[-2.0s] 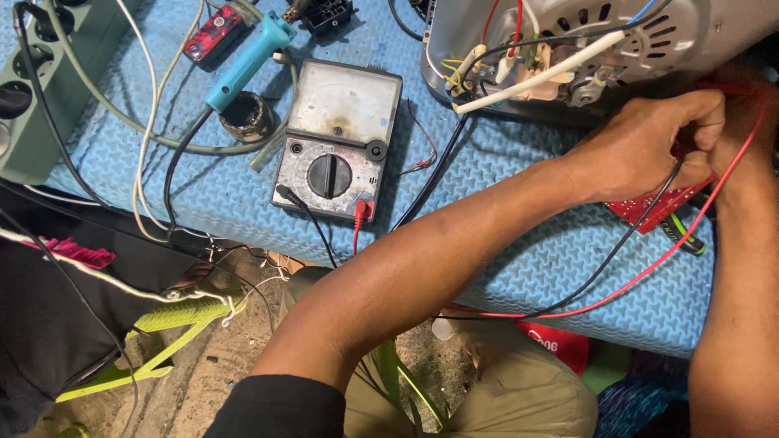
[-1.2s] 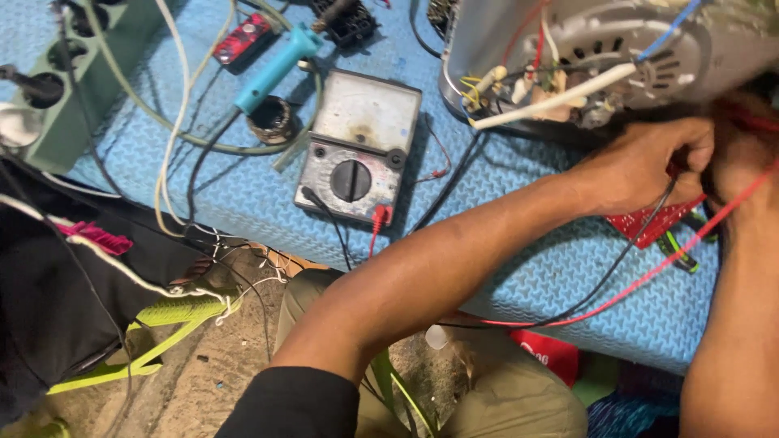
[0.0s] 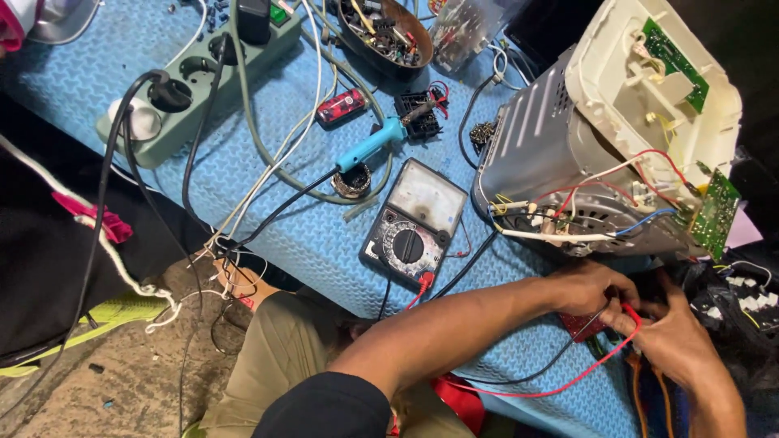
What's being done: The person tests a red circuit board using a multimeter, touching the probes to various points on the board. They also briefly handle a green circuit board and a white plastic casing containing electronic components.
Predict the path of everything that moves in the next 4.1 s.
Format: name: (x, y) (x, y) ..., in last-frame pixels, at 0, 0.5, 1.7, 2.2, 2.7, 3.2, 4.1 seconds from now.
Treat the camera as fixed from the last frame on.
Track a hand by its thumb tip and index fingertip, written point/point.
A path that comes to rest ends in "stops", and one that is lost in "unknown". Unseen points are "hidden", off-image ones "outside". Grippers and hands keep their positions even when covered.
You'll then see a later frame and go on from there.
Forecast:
red circuit board: (582, 324) hidden (614, 318) (600, 316) (588, 315) (601, 319) (608, 322)
red multimeter probe: (629, 311) hidden hidden hidden (597, 377) stops
black multimeter probe: (609, 301) hidden hidden hidden (589, 289) (603, 295) (607, 298)
left hand: (615, 307)/(634, 307) (613, 315)/(625, 310) (507, 203)/(516, 183) (592, 287)/(604, 265) (613, 299)/(625, 297) (630, 309)/(638, 309) (636, 322)/(640, 316)
right hand: (603, 317)/(662, 272) (566, 317)/(553, 283) (375, 110)/(378, 105) (568, 248)/(586, 227) (644, 325)/(664, 325) (632, 324)/(652, 326) (641, 325)/(661, 331)

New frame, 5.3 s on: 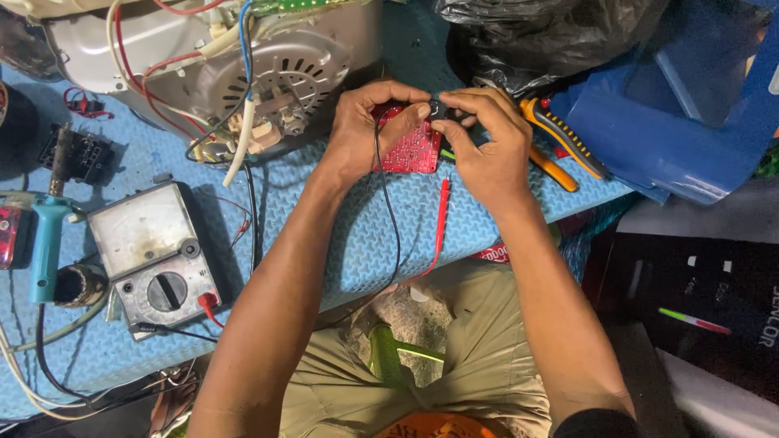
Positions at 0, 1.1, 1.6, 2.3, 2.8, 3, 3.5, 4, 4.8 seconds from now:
red multimeter probe: (442, 214) (442, 214) (442, 214) (442, 214) (441, 208) (462, 196) (455, 211) (481, 167) (481, 171)
small black cube component: (436, 109) (433, 106) (426, 97) (427, 98) (428, 99) (429, 96) (427, 99) (429, 97) hidden
right hand: (436, 117)/(440, 100) (447, 114)/(445, 90) (455, 328)/(432, 334) (467, 248)/(432, 241) (469, 206)/(446, 208) (485, 186)/(458, 192) (427, 211)/(434, 192) (453, 163)/(452, 153) (454, 175)/(441, 174)

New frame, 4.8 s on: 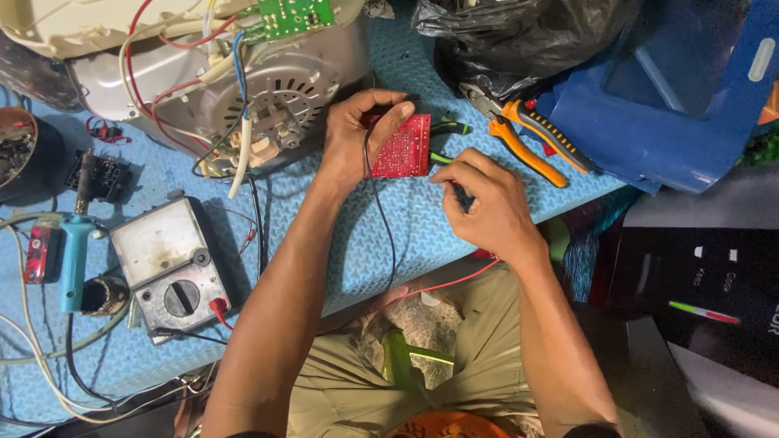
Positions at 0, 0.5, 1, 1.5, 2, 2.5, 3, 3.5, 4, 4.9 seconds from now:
left hand: (413, 108)/(409, 101) (413, 106)/(408, 100) (416, 110)/(413, 104) (418, 115)/(416, 109) (422, 124)/(419, 115) (423, 123)/(418, 115) (423, 126)/(418, 115) stops
right hand: (445, 182)/(432, 182) (448, 171)/(441, 156) (435, 187)/(444, 131) (438, 185)/(440, 135) (438, 186)/(439, 135) (439, 186)/(438, 140) stops

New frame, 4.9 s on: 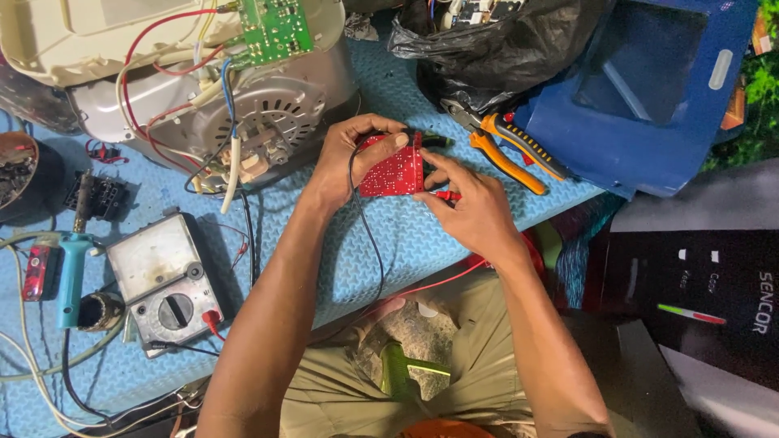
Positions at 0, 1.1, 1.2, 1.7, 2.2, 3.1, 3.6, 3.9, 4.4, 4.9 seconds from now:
red multimeter probe: (448, 196) (449, 196) (448, 195) (448, 195) (449, 196) (448, 196) (454, 183) (433, 164) (447, 163) (348, 153)
small black cube component: hidden hidden hidden hidden hidden hidden hidden (406, 135) (402, 131) (310, 122)
left hand: (409, 142)/(404, 132) (408, 142)/(403, 131) (409, 142)/(405, 131) (408, 141)/(404, 130) (409, 142)/(405, 131) (408, 141)/(405, 131) (401, 135)/(399, 125) (400, 138)/(400, 129) (395, 132)/(400, 130) (391, 129)/(396, 120)
right hand: (424, 198)/(422, 156) (422, 197)/(421, 155) (422, 197)/(421, 156) (422, 197)/(422, 154) (423, 197)/(421, 155) (422, 196)/(420, 154) (412, 173)/(426, 136) (394, 149)/(398, 123) (410, 146)/(396, 122) (286, 151)/(273, 113)

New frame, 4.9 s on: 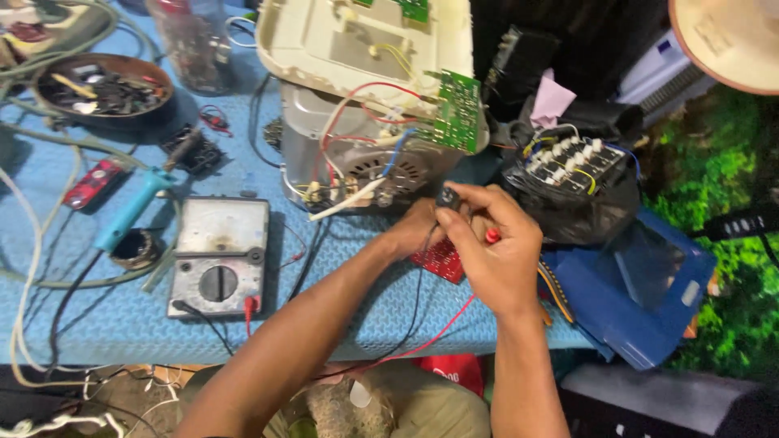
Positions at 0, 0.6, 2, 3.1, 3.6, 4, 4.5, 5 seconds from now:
red circuit board: (441, 259) (444, 257) (449, 254) (457, 254) (436, 270) (443, 279) (457, 291) (452, 280)
red multimeter probe: (491, 235) hidden (511, 269) (511, 273) (504, 270) (516, 284) (506, 294) (506, 288)
small black cube component: (449, 197) (380, 62) (350, 72) (350, 72) (350, 72) (350, 72) hidden hidden
left hand: (466, 225)/(469, 220) (467, 226)/(468, 229) (473, 230)/(472, 227) (474, 223)/(470, 219) (447, 238)/(443, 230) (460, 245)/(458, 235) (475, 269)/(474, 252) (437, 275)/(439, 247)
right hand: (441, 210)/(450, 183) (374, 76)/(389, 60) (494, 244)/(504, 236) (506, 257)/(508, 253) (498, 262)/(497, 256) (505, 271)/(505, 263) (484, 283)/(486, 272) (481, 278)/(483, 265)

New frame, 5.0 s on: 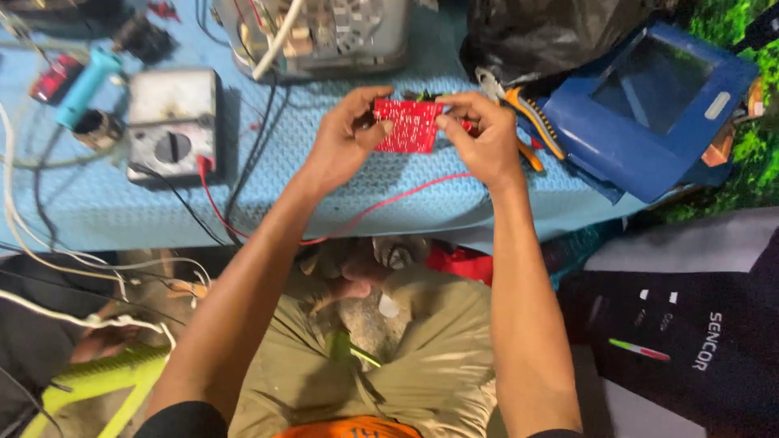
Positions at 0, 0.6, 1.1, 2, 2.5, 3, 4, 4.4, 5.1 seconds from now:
red multimeter probe: (466, 124) (480, 116) (493, 108) (479, 131) (476, 132) stops
left hand: (391, 124)/(388, 91) (382, 118)/(387, 87) (382, 128)/(386, 83) (387, 132)/(385, 93) (387, 136)/(394, 110) (388, 136)/(396, 113) (390, 135)/(394, 130) (389, 135)/(387, 134) (389, 135)/(393, 128)
right hand: (438, 117)/(437, 100) (464, 103)/(447, 89) (488, 102)/(509, 73) (457, 121)/(449, 108) (453, 122)/(448, 113) (449, 123)/(443, 116) (445, 123)/(438, 123) (445, 124)/(439, 130) (444, 123)/(444, 141)

